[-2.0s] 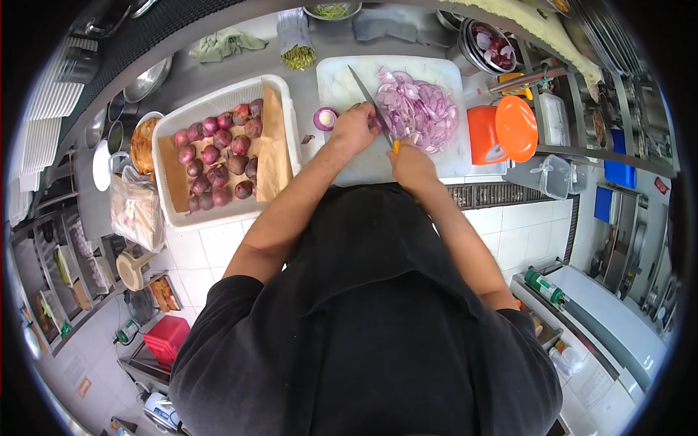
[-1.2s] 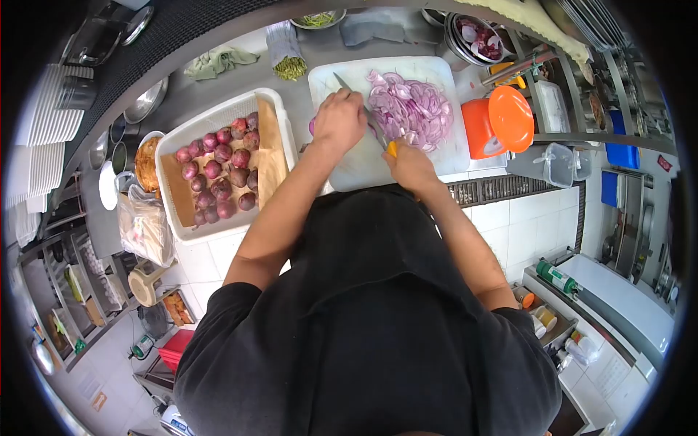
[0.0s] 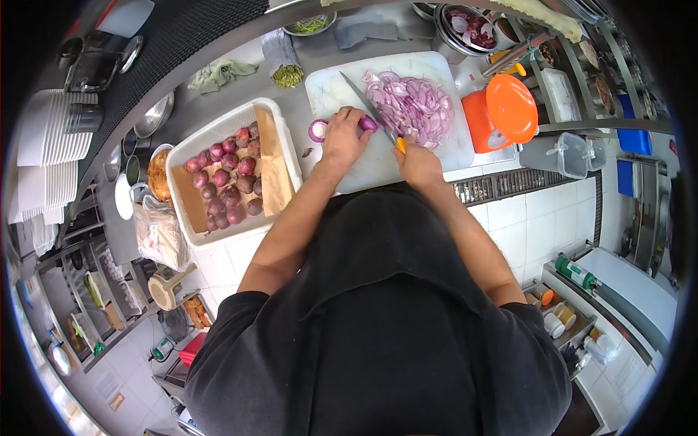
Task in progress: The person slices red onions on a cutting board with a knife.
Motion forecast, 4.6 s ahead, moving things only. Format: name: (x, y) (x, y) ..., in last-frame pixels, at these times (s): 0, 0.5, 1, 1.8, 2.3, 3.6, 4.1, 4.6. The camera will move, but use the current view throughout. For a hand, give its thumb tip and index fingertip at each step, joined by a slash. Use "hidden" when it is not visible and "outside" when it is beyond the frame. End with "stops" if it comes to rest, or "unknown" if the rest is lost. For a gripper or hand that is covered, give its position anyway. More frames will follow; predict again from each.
knife with yellow handle: (374, 111) (368, 106) (369, 105) (366, 107) (373, 110) (371, 115) (366, 111) (361, 122)
peeled red onion with white cut end: (318, 131) (318, 131) (318, 131) (318, 131) (318, 131) (318, 131) (318, 131) (337, 131)
left hand: (369, 132)/(364, 117) (370, 133)/(367, 118) (370, 130)/(367, 116) (368, 131)/(363, 118) (369, 129)/(362, 112) (370, 134)/(367, 124) (369, 132)/(366, 122) (328, 128)/(332, 108)
right hand: (395, 151)/(408, 146) (390, 148)/(403, 142) (392, 145)/(406, 134) (386, 148)/(401, 140) (394, 150)/(409, 143) (389, 156)/(405, 150) (384, 156)/(399, 151) (384, 163)/(399, 155)

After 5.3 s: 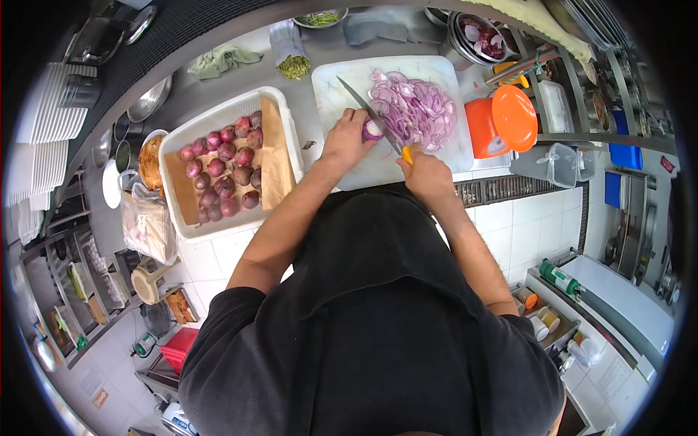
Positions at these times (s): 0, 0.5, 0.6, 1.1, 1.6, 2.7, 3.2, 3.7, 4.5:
knife with yellow handle: (375, 118) (363, 107) (363, 107) (373, 120) (368, 117) (364, 114) (369, 118) stops
right hand: (401, 161)/(415, 151) (381, 150)/(393, 146) (382, 150)/(395, 146) (397, 159)/(411, 150) (388, 157)/(401, 152) (381, 154)/(396, 146) (389, 156)/(401, 149) stops

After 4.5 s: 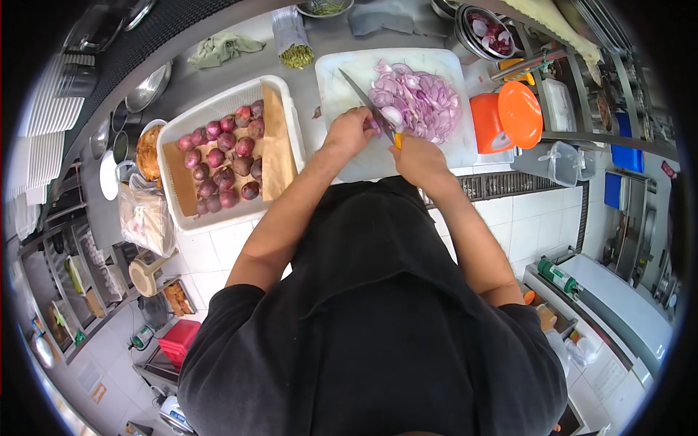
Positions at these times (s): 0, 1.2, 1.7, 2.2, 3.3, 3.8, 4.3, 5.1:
knife with yellow handle: (373, 110) (369, 106) (371, 145) (391, 137) (376, 103) (377, 103) (380, 110) (376, 101)
peeled red onion half: (392, 117) (392, 117) (394, 116) (389, 104) (378, 124) stops
left hand: (374, 132)/(368, 121) (372, 130)/(370, 122) (393, 128)/(385, 104) (395, 116)/(385, 89) (379, 131)/(376, 114) (376, 134)/(374, 117) (374, 132)/(372, 116) (385, 134)/(374, 112)
right hand: (393, 150)/(407, 143) (387, 146)/(400, 141) (385, 171)/(396, 163) (398, 159)/(408, 153) (394, 147)/(407, 141) stops

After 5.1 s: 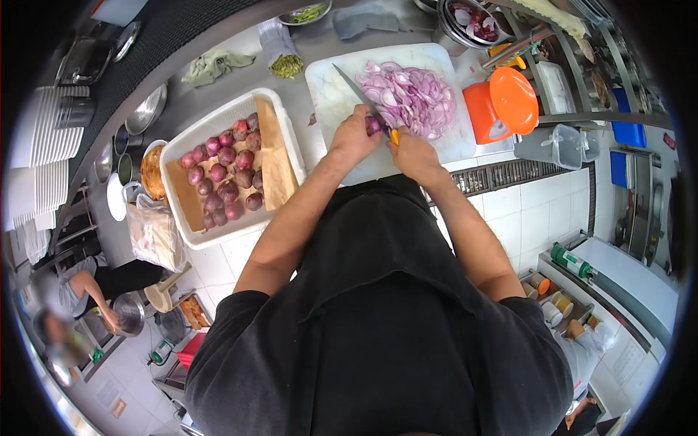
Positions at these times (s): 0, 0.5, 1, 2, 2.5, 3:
left hand: (380, 134)/(367, 114) (372, 133)/(368, 122) (373, 131)/(368, 121) (371, 132)/(366, 122) (351, 134)/(350, 123) (316, 134)/(310, 122)
right hand: (390, 145)/(403, 137) (392, 145)/(404, 139) (392, 150)/(407, 143) (388, 158)/(402, 152) (388, 150)/(402, 144) (401, 153)/(414, 147)

